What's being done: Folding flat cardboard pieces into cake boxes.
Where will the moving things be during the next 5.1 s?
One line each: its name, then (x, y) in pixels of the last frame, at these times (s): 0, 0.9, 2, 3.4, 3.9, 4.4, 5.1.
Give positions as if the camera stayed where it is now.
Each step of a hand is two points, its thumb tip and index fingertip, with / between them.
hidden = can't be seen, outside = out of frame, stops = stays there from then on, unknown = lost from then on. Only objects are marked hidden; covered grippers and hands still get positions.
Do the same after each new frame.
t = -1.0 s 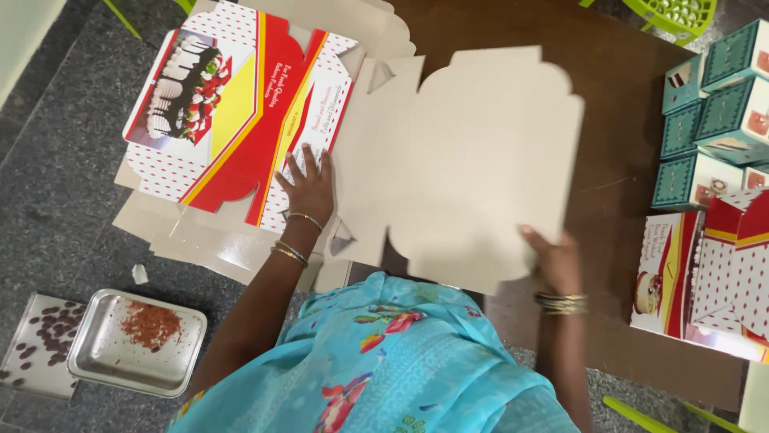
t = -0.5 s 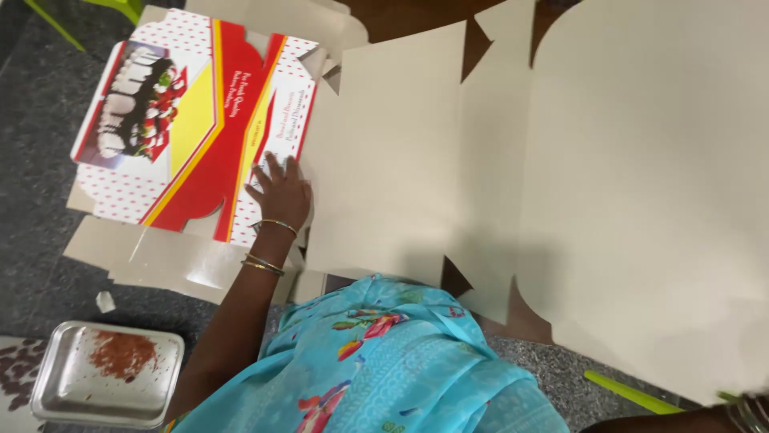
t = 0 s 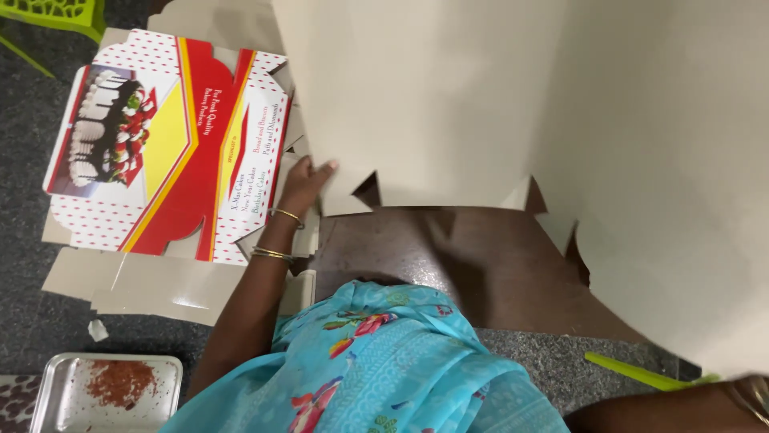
flat die-cut cake box blank, plain beige inside: (505, 102) (377, 155) (379, 158) (366, 92) (391, 132) (398, 143) (404, 152)
left hand: (339, 167)/(318, 160) (386, 214)/(385, 180) (245, 169)/(207, 157) (386, 203)/(382, 195) (435, 257)/(436, 252) (424, 278)/(440, 246) (429, 285)/(446, 257)
right hand: (762, 247)/(761, 241) (539, 244)/(564, 230) (477, 252)/(478, 239) (471, 229)/(463, 229) (485, 261)/(484, 261) (477, 255)/(497, 252) (507, 251)/(510, 259)

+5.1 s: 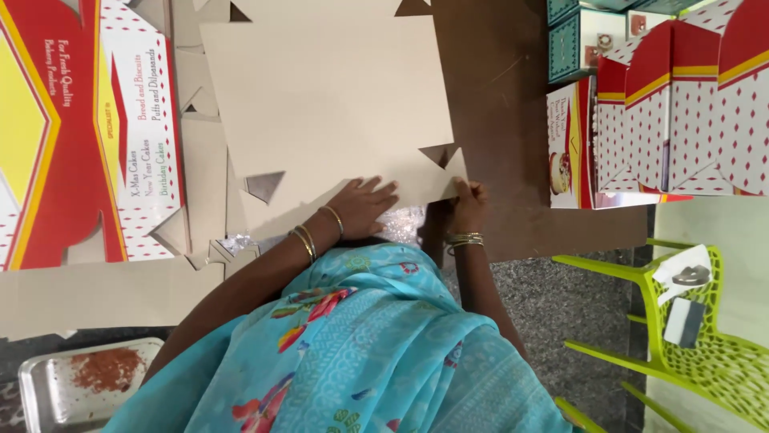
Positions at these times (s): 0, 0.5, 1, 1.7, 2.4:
flat die-cut cake box blank, plain beige inside: (329, 82) (327, 88) (325, 96) (326, 100) (327, 104)
left hand: (381, 230)/(396, 197) (399, 221)/(416, 191) (398, 224)/(415, 193) (387, 203)/(398, 167) (388, 220)/(412, 193)
right hand: (459, 179)/(462, 187) (448, 195)/(451, 187) (428, 201)/(433, 199) (421, 222)/(427, 185) (423, 224)/(414, 196)

